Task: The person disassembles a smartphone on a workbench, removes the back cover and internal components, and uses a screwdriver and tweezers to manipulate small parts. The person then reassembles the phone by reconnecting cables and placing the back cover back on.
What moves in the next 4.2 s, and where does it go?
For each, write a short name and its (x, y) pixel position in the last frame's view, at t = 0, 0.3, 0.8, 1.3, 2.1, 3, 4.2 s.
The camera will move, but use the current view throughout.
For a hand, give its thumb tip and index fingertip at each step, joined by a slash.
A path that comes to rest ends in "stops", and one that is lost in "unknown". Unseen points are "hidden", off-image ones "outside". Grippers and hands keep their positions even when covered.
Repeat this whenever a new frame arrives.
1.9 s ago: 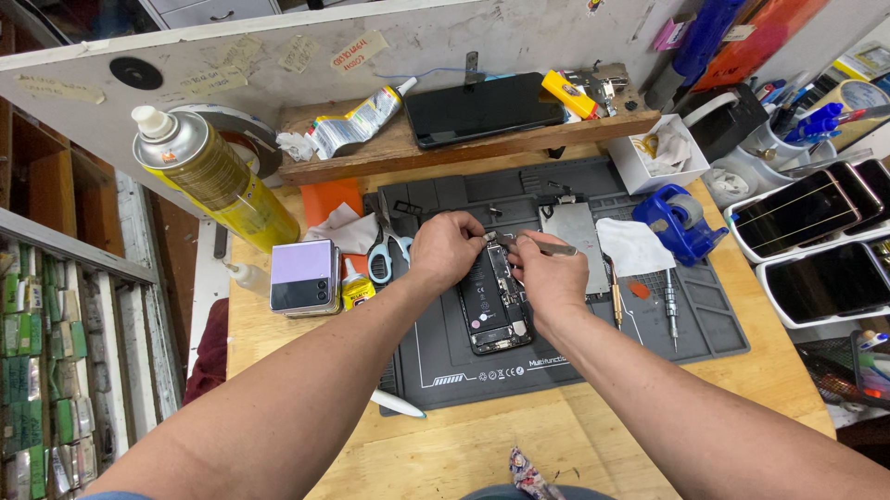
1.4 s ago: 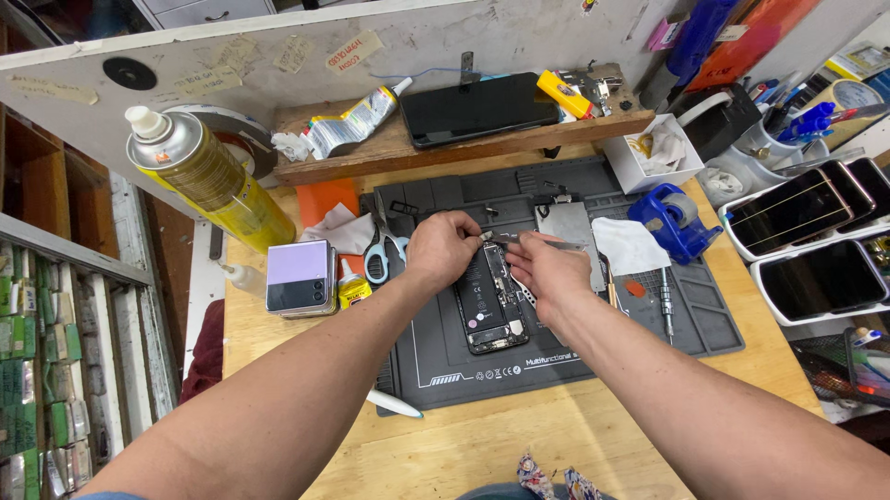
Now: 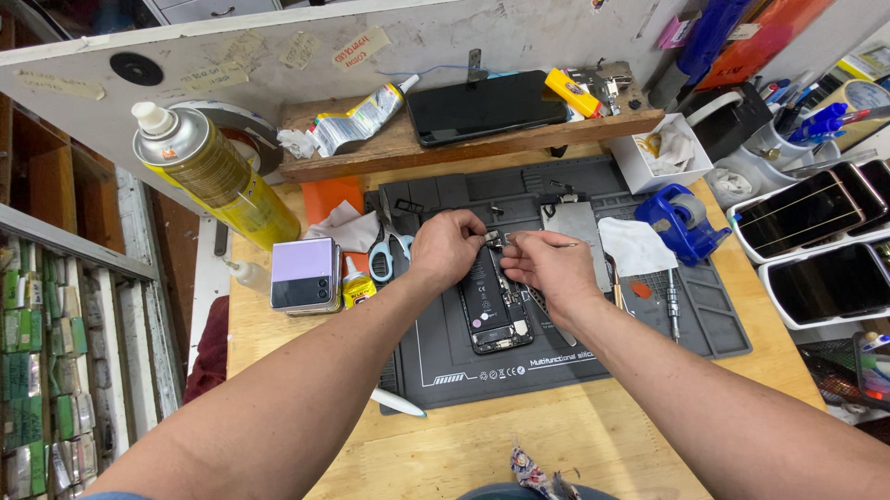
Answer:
opened smartphone with exposed battery: (494, 296) (494, 295) (496, 297) (514, 314) stops
straight metal tweezers: (545, 246) (544, 244) (544, 249) (576, 251) (554, 286) (573, 272) (578, 283)
small dual camera module: (494, 236) (494, 237) (492, 235) (483, 235) (511, 234) (524, 230) (525, 248)
left hand: (482, 239)/(481, 234) (481, 239)/(481, 234) (482, 240)/(480, 234) (480, 240)/(481, 233) (498, 231)/(495, 228) (513, 232)/(521, 227) (527, 261)/(528, 237)
right hand: (519, 238)/(511, 240) (516, 236)/(509, 239) (522, 242)/(511, 240) (569, 228)/(556, 253) (524, 220)/(512, 238) (543, 225)/(538, 238) (540, 247)/(539, 259)

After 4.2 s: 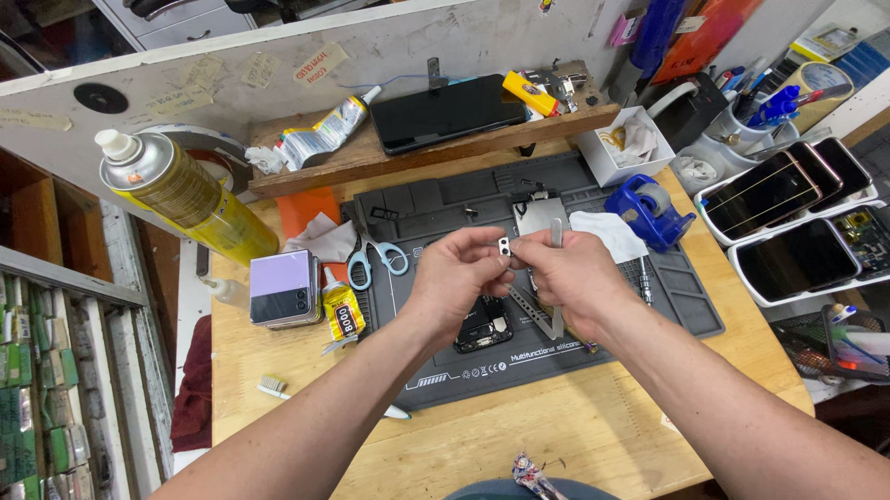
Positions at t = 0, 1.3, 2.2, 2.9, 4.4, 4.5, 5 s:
opened smartphone with exposed battery: (480, 318) (480, 318) (480, 318) (480, 318) (479, 287) (482, 286) (478, 297)
straight metal tweezers: (558, 278) (548, 229) (544, 228) (563, 240) (511, 292) (511, 290) (524, 253)
small dual camera module: (503, 247) (488, 254) (490, 256) (452, 242) (418, 199) stops
left hand: (506, 259)/(506, 236) (490, 265)/(487, 242) (492, 267)/(488, 244) (458, 252)/(450, 234) (450, 274)/(450, 283) (444, 280)/(440, 281) (442, 279)/(443, 280)
right hand: (518, 245)/(518, 256) (545, 215)/(537, 218) (540, 214)/(535, 216) (567, 220)/(555, 228) (509, 305)/(502, 300) (505, 302)/(499, 296) (505, 252)/(497, 271)

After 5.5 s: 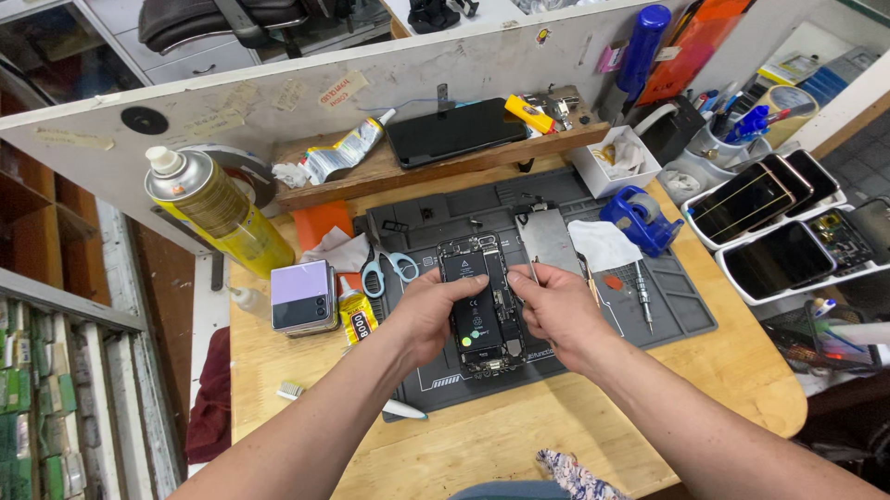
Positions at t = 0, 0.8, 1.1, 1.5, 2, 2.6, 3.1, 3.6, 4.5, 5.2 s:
straight metal tweezers: (534, 272) (664, 267) (663, 298) stops
right hand: (513, 273)/(504, 281) (654, 271)/(664, 271) (529, 278)/(526, 272) (494, 278)/(493, 275) (494, 279)/(494, 274) (491, 268)/(494, 274) (488, 256)/(492, 260) (491, 275)/(491, 262) (490, 265)/(498, 271) (490, 285)/(490, 275)

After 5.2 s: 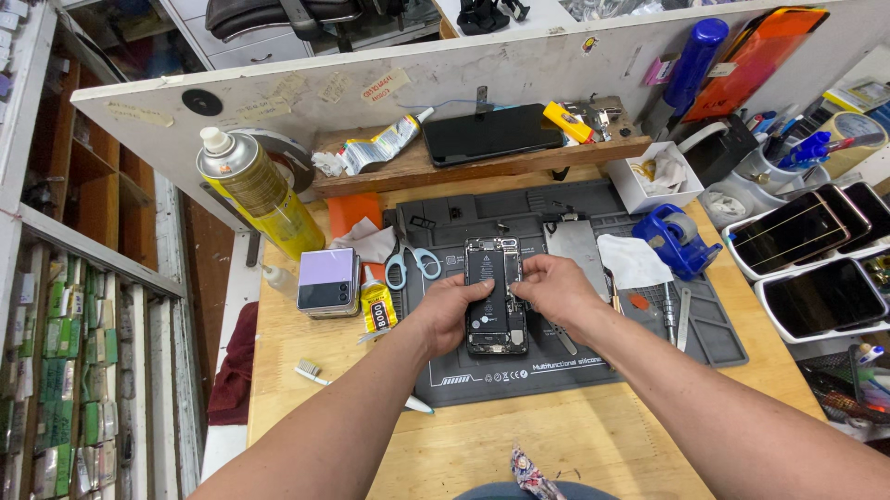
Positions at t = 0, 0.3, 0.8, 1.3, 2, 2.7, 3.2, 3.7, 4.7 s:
right hand: (511, 289)/(512, 280) (513, 286)/(512, 278) (520, 290)/(517, 275) (518, 292)/(508, 277) (519, 293)/(511, 282) (510, 293)/(510, 287) (505, 288)/(505, 282) (508, 293)/(519, 260) (508, 295)/(516, 269)

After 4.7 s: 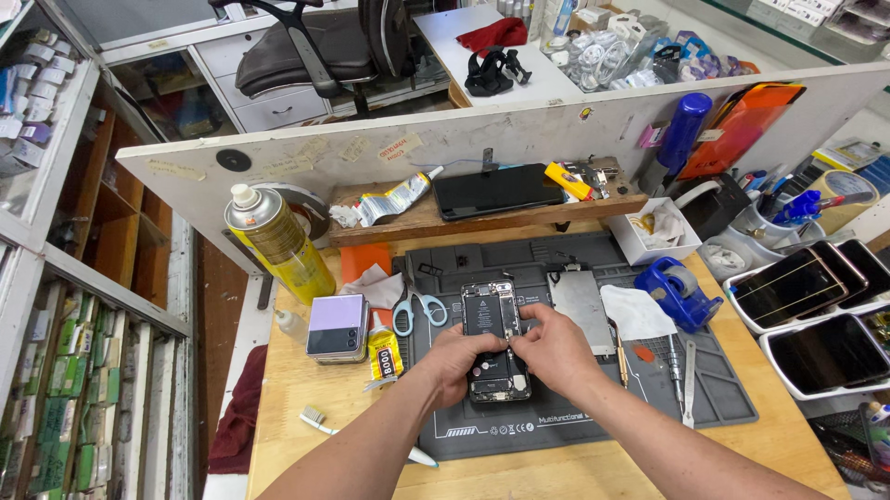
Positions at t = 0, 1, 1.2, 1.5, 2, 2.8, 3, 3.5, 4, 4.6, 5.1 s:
right hand: (514, 343)/(521, 316) (517, 342)/(523, 313) (519, 345)/(525, 316) (525, 344)/(530, 318) (526, 343)/(529, 316) (522, 343)/(523, 315) (520, 343)/(522, 315) (524, 335)/(516, 319) (521, 340)/(521, 332) stops

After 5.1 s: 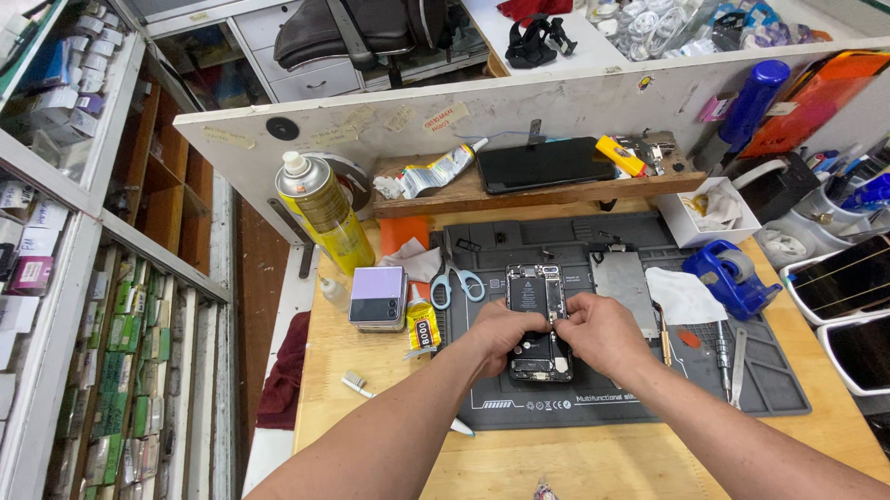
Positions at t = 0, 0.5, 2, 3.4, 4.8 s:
right hand: (559, 325)/(561, 316) (557, 329)/(551, 314) (557, 325)/(556, 317) (556, 328)/(555, 320) (559, 320)/(569, 290)

